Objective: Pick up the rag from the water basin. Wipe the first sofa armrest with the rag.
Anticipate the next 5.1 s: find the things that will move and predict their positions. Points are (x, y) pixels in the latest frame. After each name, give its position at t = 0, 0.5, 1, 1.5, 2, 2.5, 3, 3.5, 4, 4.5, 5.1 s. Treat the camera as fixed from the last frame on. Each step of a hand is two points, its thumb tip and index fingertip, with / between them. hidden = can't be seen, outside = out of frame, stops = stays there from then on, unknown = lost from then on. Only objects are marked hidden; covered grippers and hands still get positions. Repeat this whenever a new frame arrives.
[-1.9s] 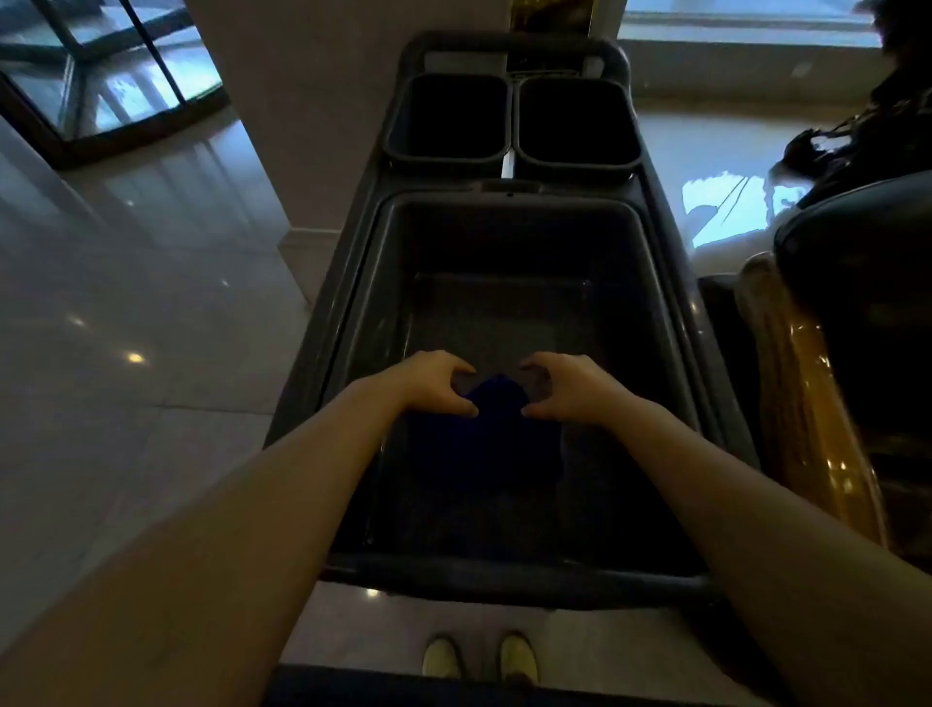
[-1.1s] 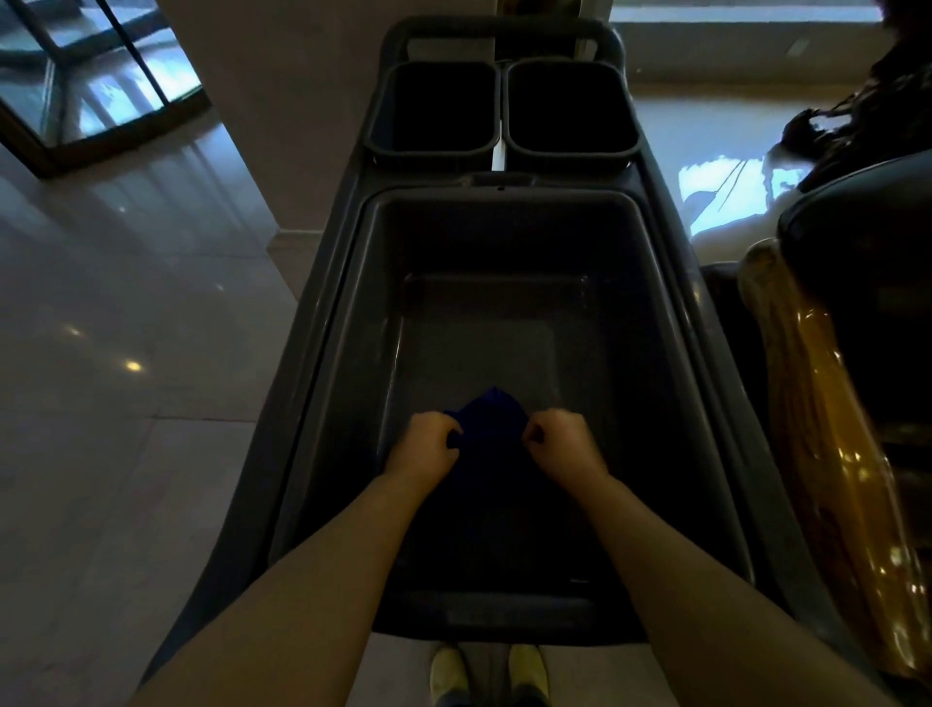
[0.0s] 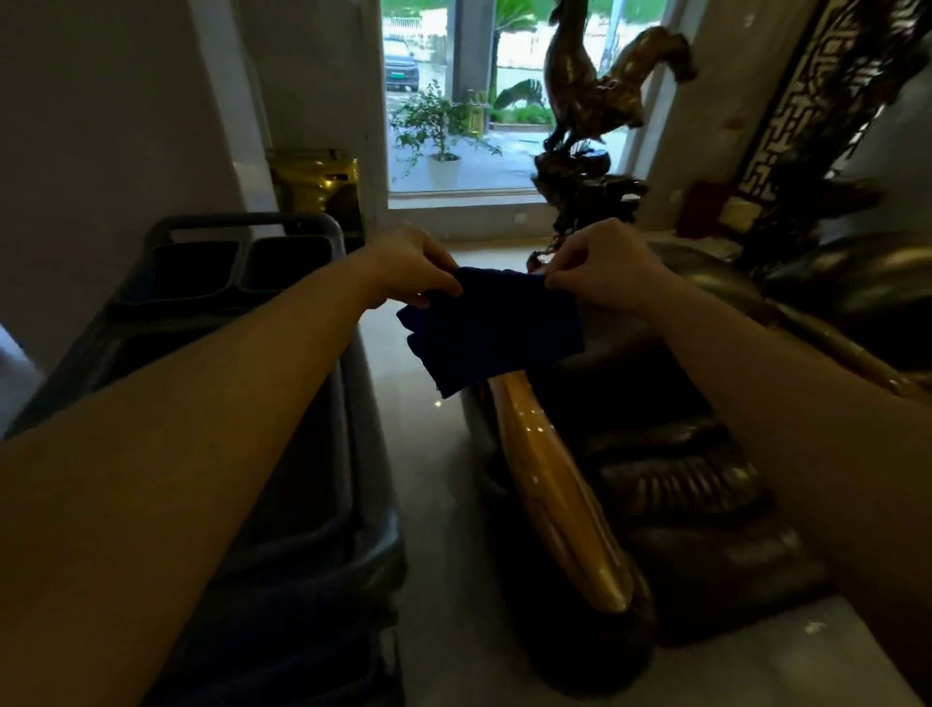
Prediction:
dark blue rag: (489, 325) (648, 447) (633, 556) (631, 562) (603, 548) (572, 491) (539, 430) (513, 385) (514, 371) (516, 378) (576, 361)
left hand: (460, 294)/(464, 282) (613, 431)/(611, 424) (607, 551)/(600, 546) (608, 551)/(595, 522) (595, 547)/(580, 522) (555, 470)/(540, 449) (523, 408)/(507, 392) (501, 366)/(490, 353) (499, 364)/(494, 349) (503, 373)/(502, 368) (558, 352)/(556, 348)
right hand: (555, 282)/(549, 278) (676, 429)/(678, 424) (649, 535)/(650, 533) (632, 544)/(630, 516) (601, 544)/(597, 518) (561, 470)/(560, 446) (528, 408)/(529, 388) (509, 365)/(513, 346) (522, 368)/(518, 353) (523, 373)/(520, 369) (581, 352)/(578, 348)

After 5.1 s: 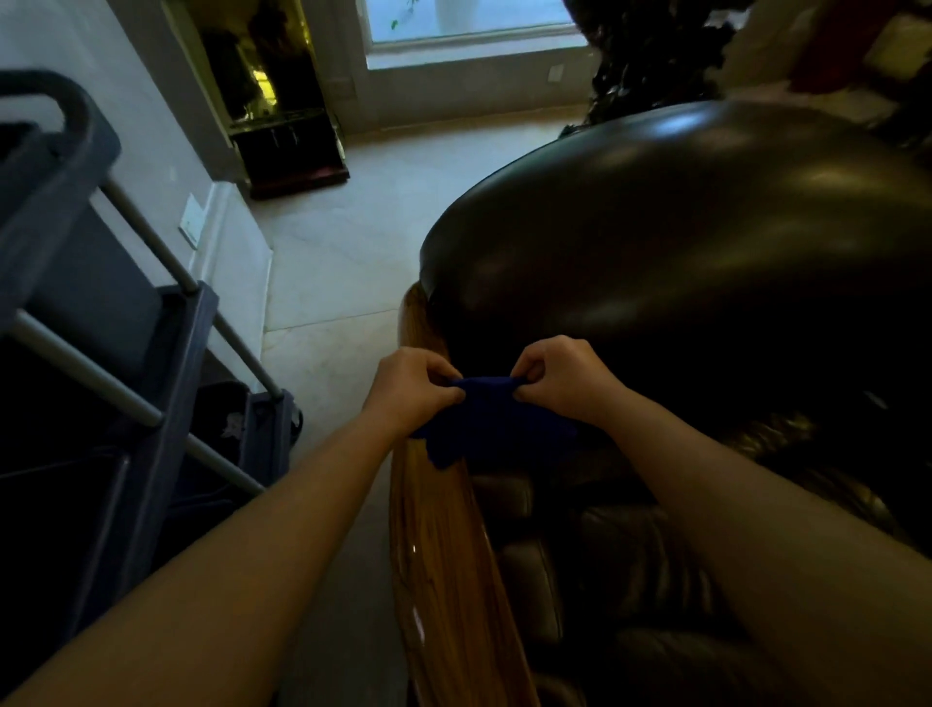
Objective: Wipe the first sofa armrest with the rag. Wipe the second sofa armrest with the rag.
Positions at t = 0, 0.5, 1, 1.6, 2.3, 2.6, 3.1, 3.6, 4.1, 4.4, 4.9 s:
dark blue rag: (492, 423) outside outside outside outside outside outside outside outside outside outside
left hand: (461, 393)/(463, 378) outside outside outside outside outside outside outside outside outside outside
right hand: (515, 392)/(508, 382) outside outside outside outside outside outside outside outside outside outside

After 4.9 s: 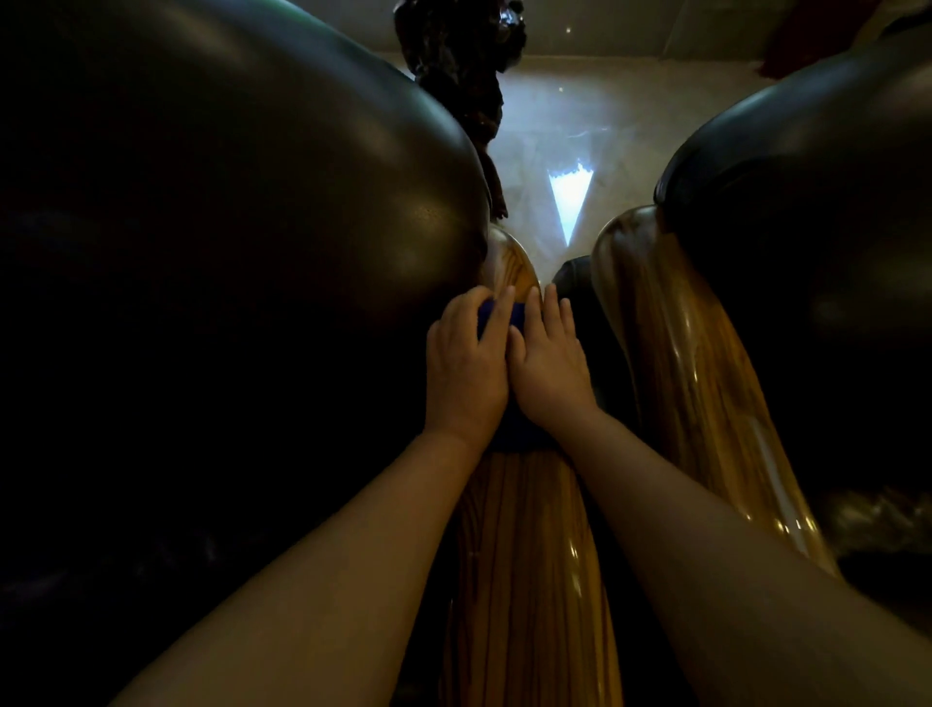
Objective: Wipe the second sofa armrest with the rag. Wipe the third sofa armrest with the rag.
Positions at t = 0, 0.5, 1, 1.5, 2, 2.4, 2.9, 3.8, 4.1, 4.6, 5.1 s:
dark blue rag: (508, 376) (517, 377) (516, 401) (549, 530) hidden hidden hidden outside outside (828, 667) (734, 445)
left hand: (502, 332)/(498, 296) (481, 365)/(495, 315) (492, 382)/(498, 349) (520, 444)/(535, 425) unknown
right hand: (506, 324)/(533, 286) (533, 358)/(539, 320) (545, 378)/(544, 349) (598, 441)/(590, 433) unknown

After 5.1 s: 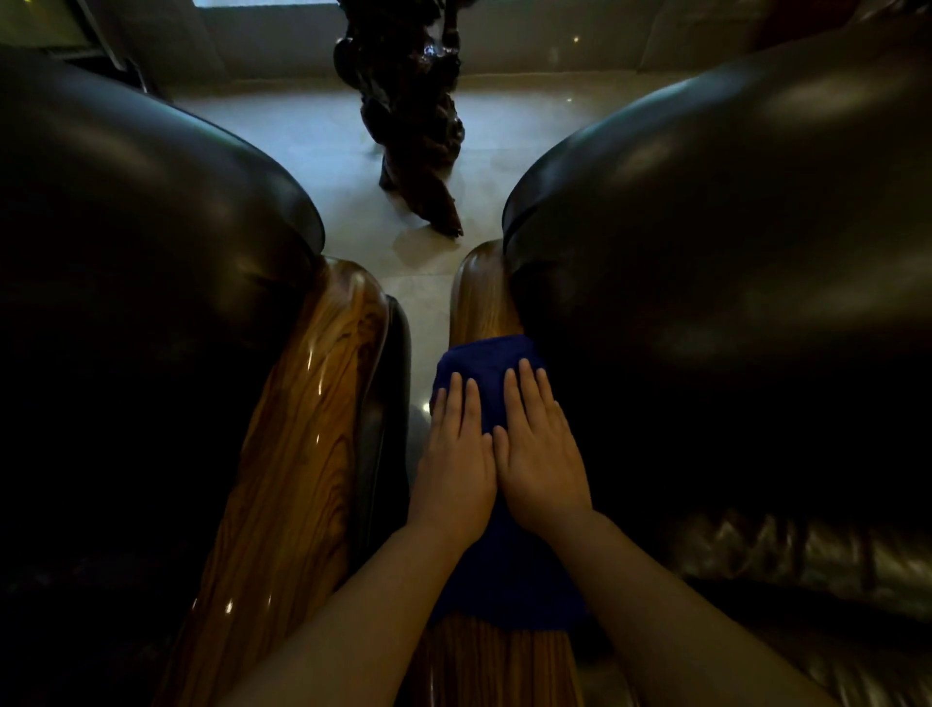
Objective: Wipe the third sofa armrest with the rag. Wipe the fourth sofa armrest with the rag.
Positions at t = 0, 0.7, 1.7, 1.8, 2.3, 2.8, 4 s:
dark blue rag: (497, 481) (493, 420) (545, 467) (708, 455) hidden hidden hidden
left hand: (487, 429)/(459, 375) (464, 366)/(465, 316) (464, 368)/(485, 334) (570, 271)/(588, 226) unknown
right hand: (495, 423)/(517, 368) (532, 396)/(530, 350) (692, 377)/(659, 344) outside unknown

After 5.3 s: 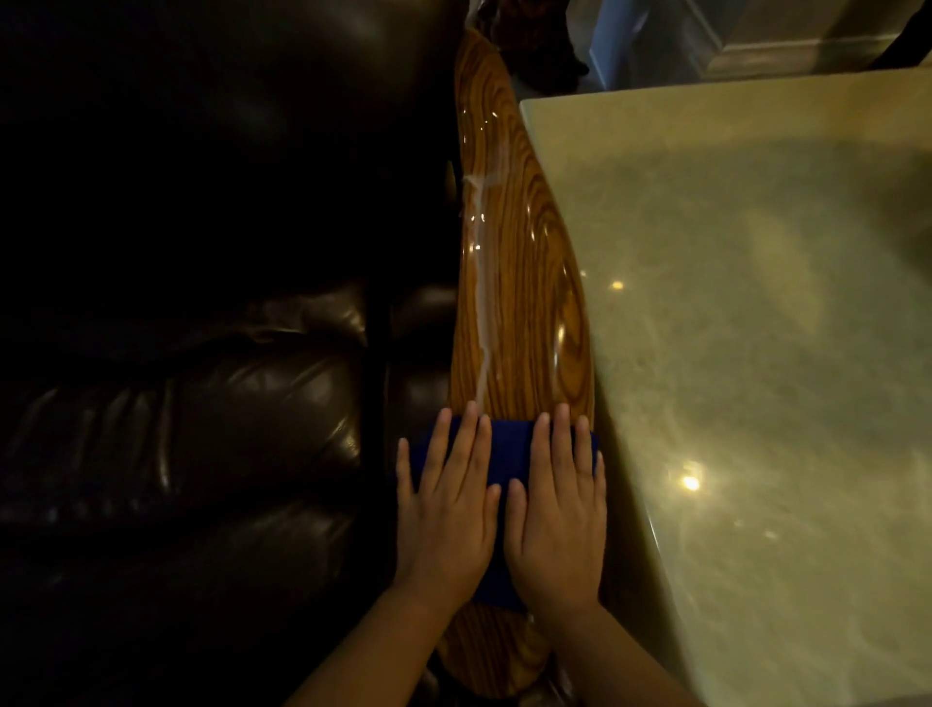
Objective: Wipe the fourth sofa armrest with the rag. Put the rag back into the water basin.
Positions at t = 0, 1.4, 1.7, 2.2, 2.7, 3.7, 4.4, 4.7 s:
dark blue rag: (501, 503) (490, 151) (488, 139) (493, 134) (497, 133) outside hidden hidden
left hand: (491, 477)/(477, 412) (478, 113)/(466, 68) (469, 90)/(461, 58) (472, 106)/(470, 69) (472, 90)/(480, 81) outside unknown
right hand: (518, 468)/(547, 409) (497, 114)/(516, 76) (494, 92)/(511, 65) (508, 108)/(503, 78) (516, 93)/(509, 90) outside unknown

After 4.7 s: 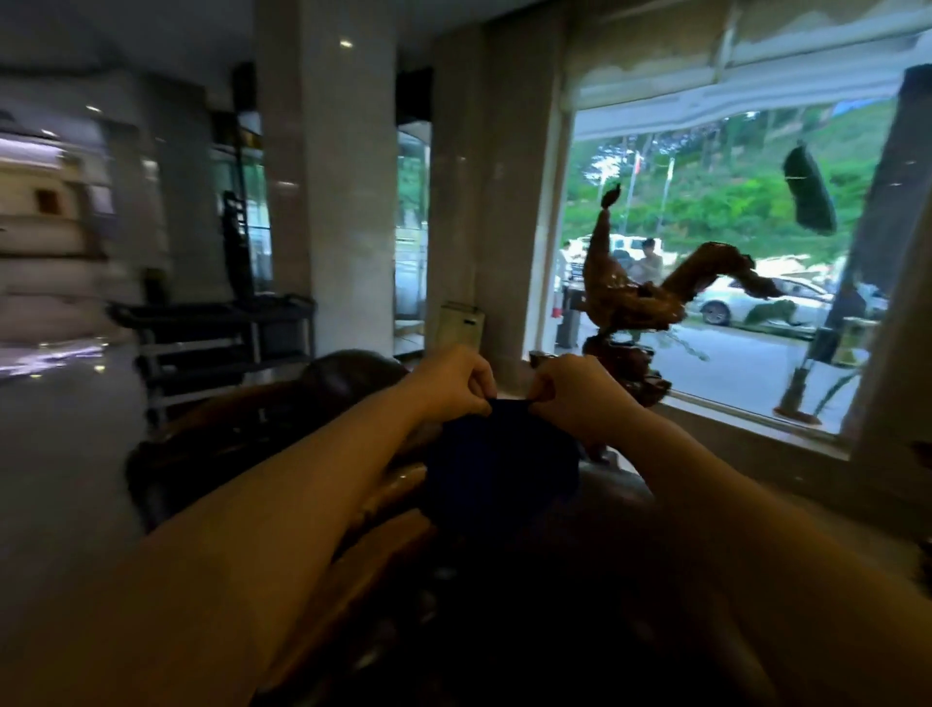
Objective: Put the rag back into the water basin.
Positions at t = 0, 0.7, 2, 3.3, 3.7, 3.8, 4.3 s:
dark blue rag: (499, 464) outside outside (11, 290) (53, 285) (67, 278) (108, 271)
left hand: (485, 411)/(494, 400) outside outside (12, 277)/(15, 275) (56, 266)/(60, 265) (67, 264)/(72, 263) (112, 258)/(115, 257)
right hand: (534, 404)/(530, 404) outside outside (29, 278)/(26, 277) (68, 267)/(69, 268) (79, 264)/(81, 265) (120, 258)/(117, 258)

